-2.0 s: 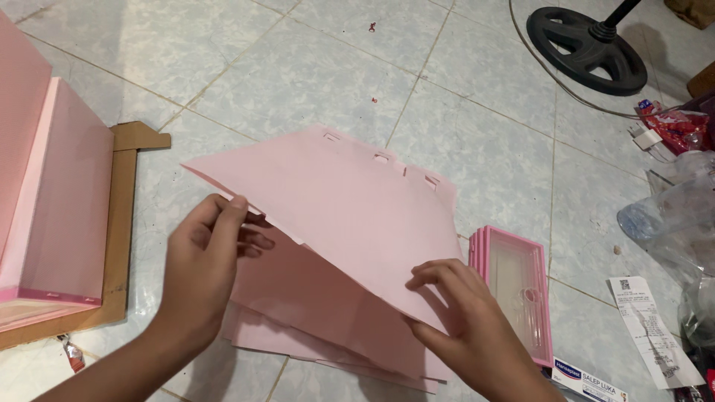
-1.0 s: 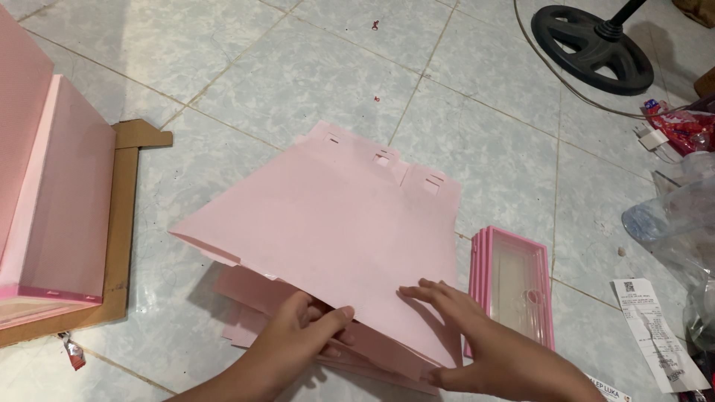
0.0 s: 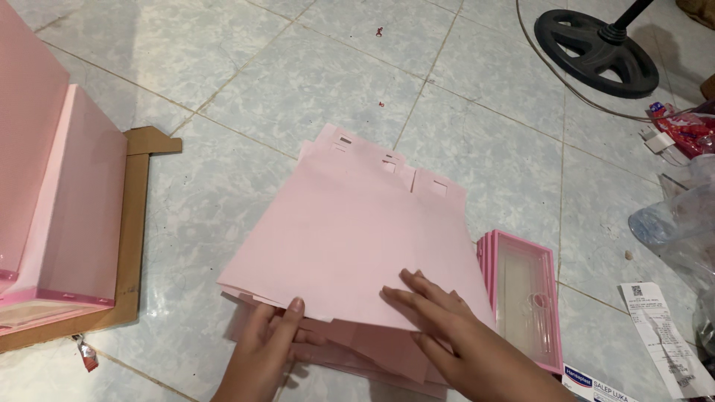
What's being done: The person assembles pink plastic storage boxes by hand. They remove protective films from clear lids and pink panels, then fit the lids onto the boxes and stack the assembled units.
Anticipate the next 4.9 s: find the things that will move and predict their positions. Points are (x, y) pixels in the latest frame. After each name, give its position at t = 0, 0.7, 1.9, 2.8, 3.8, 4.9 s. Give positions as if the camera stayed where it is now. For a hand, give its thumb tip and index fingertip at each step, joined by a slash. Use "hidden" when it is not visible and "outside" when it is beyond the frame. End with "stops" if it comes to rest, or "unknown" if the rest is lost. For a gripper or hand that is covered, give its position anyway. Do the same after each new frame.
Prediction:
folded pink plastic box panel: (363, 240) (372, 245) (366, 234) (367, 238) (354, 241) (365, 258)
left hand: (303, 292)/(306, 305) (322, 300)/(330, 316) (291, 251)/(307, 272) (280, 286)/(283, 290) (259, 271)/(244, 261) (263, 315)/(255, 277)
right hand: (415, 339)/(387, 300) (358, 324)/(361, 309) (492, 301)/(483, 283) (487, 300)/(472, 274) (426, 331)/(438, 300) (429, 347)/(459, 345)

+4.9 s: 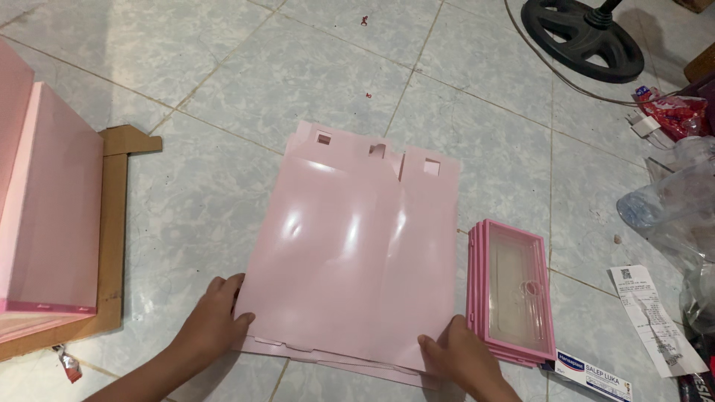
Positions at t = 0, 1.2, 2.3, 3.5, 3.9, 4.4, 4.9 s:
folded pink plastic box panel: (355, 251) (354, 255) (350, 243) (361, 192) stops
pink plastic storage box body: (11, 100) hidden hidden outside outside hidden hidden
left hand: (252, 315)/(243, 277) (258, 289)/(245, 299) (244, 273)/(225, 233) outside outside unknown
right hand: (423, 338)/(452, 333) (429, 312)/(453, 316) (420, 300)/(432, 267) outside outside (58, 146)/(119, 171) outside

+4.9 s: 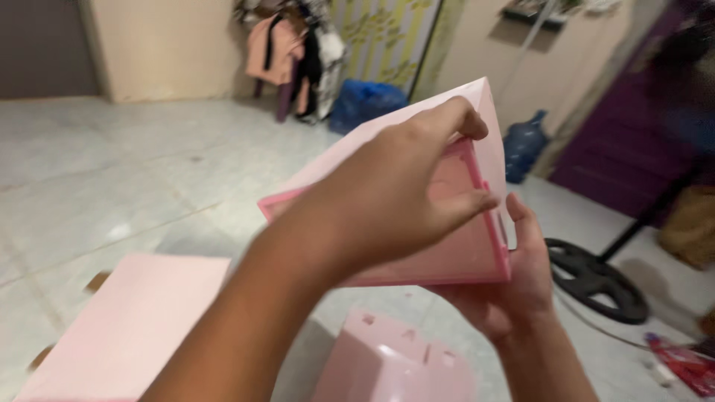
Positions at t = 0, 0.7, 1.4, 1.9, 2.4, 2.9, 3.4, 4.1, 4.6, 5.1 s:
pink plastic storage box body: (430, 128) (453, 281) (497, 260) (498, 279) (485, 293) (474, 359) (456, 370) outside (437, 383) (431, 381)
clear lid with pink frame: (402, 229) (462, 289) (508, 261) (512, 280) (493, 289) (544, 298) (469, 293) (445, 316) (461, 321) (460, 318)
left hand: (484, 201)/(481, 132) (491, 226)/(481, 171) (495, 192)/(463, 137) (483, 198)/(458, 164) (480, 213)/(455, 179) (537, 293)/(506, 229) (489, 349)/(474, 305) (445, 364)/(455, 336) (433, 343)/(398, 271) (421, 342)/(400, 306)
right hand: (512, 205)/(437, 199) (518, 255)/(519, 261) (552, 250)/(567, 246) (555, 262)/(574, 256) (533, 285)/(564, 259) (570, 295)/(598, 274) (491, 312)/(519, 296) (464, 347)/(460, 329) (438, 345)/(452, 348) (448, 342)/(459, 331)

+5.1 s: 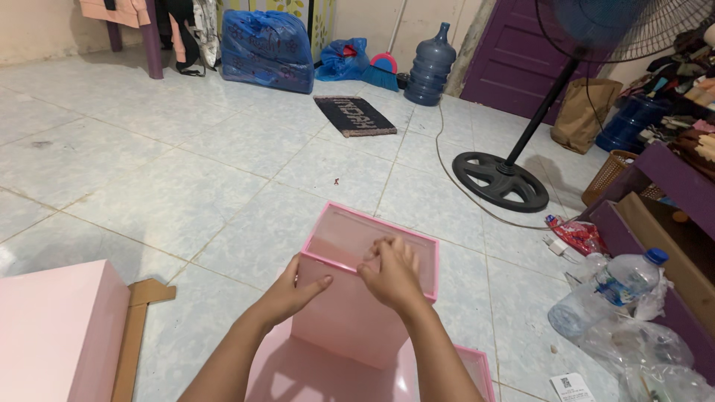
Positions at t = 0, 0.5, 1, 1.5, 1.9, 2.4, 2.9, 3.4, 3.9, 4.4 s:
pink plastic storage box body: (352, 310) (354, 309) (356, 323) (354, 319) (347, 303) (355, 303) (366, 270) (423, 282) (438, 282) (386, 262)
clear lid with pink frame: (371, 248) (367, 243) (378, 244) (376, 238) (381, 228) (281, 215) (274, 179) (297, 181) (307, 186) (284, 160)
left hand: (334, 280)/(314, 251) (314, 259)/(310, 240) (301, 262)/(307, 252) (326, 258)/(328, 238) (405, 301)/(412, 300) (364, 203)/(364, 195) (391, 166)/(392, 166) (399, 158)/(393, 166) (399, 156)/(389, 155) (372, 144)/(368, 130)
right hand: (363, 272)/(373, 259) (402, 222)/(408, 215) (439, 231)/(472, 221) (430, 259)/(434, 250) (440, 255)/(431, 255) (378, 209)/(376, 199) (406, 162)/(394, 155) (410, 159)/(405, 161) (412, 159)/(408, 163) (434, 164)/(431, 168)

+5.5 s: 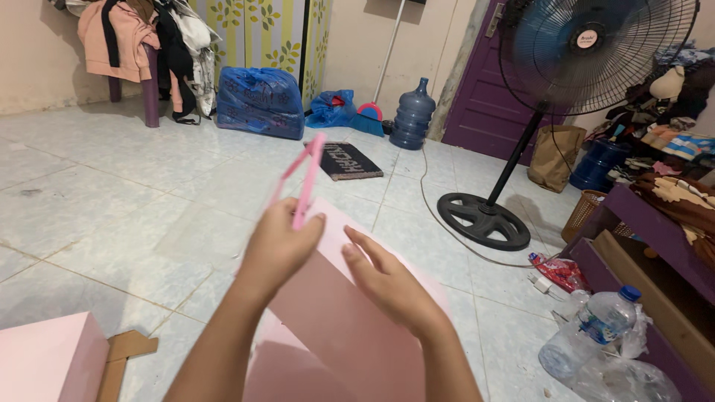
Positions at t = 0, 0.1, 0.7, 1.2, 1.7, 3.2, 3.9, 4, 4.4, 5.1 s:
pink plastic storage box body: (357, 318) (353, 314) (338, 301) (346, 311) (356, 296) (360, 335) (365, 345) stops
clear lid with pink frame: (279, 207) (253, 208) (236, 224) (242, 249) (250, 239) (282, 236) (332, 205) (335, 187) (401, 218) (379, 235)
left hand: (322, 215)/(314, 217) (310, 210)/(299, 210) (336, 220)/(321, 236) (323, 208)/(318, 217) (305, 186)/(310, 189) (264, 196)/(268, 204) (268, 177)/(284, 181) (247, 168)/(270, 170) (281, 179)/(303, 183) (290, 201)/(316, 211)
right hand: (350, 249)/(352, 228) (335, 253)/(336, 228) (347, 247)/(345, 232) (349, 238)/(348, 235) (362, 228)/(363, 227) (403, 327)/(399, 328) (415, 280)/(434, 266) (421, 269)/(440, 254) (496, 219)/(469, 199) (485, 219)/(445, 208)

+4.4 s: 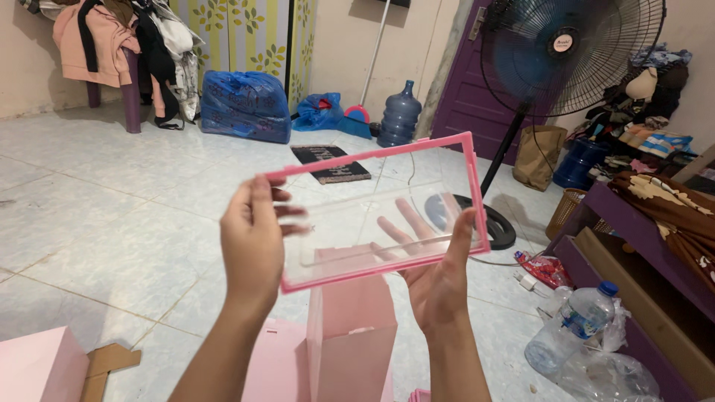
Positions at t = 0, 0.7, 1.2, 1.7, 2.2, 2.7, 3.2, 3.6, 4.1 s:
clear lid with pink frame: (378, 218) (358, 235) (340, 273) (347, 276) (340, 285) (338, 304) (342, 305) (370, 242) (291, 192)
left hand: (258, 182)/(281, 186) (269, 204)/(296, 213) (277, 198)/(296, 222) (284, 195)/(300, 227) (282, 196)/(324, 232) (315, 213)/(336, 245) (314, 210)/(335, 243) (320, 193)/(322, 189) (285, 183)/(306, 185)
right hand: (466, 216)/(444, 197) (458, 216)/(422, 207) (428, 232)/(414, 250) (437, 233)/(426, 250) (425, 231)/(420, 253) (360, 248)/(363, 259) (355, 241)/(362, 256) (401, 231)/(400, 228) (293, 252)/(302, 221)

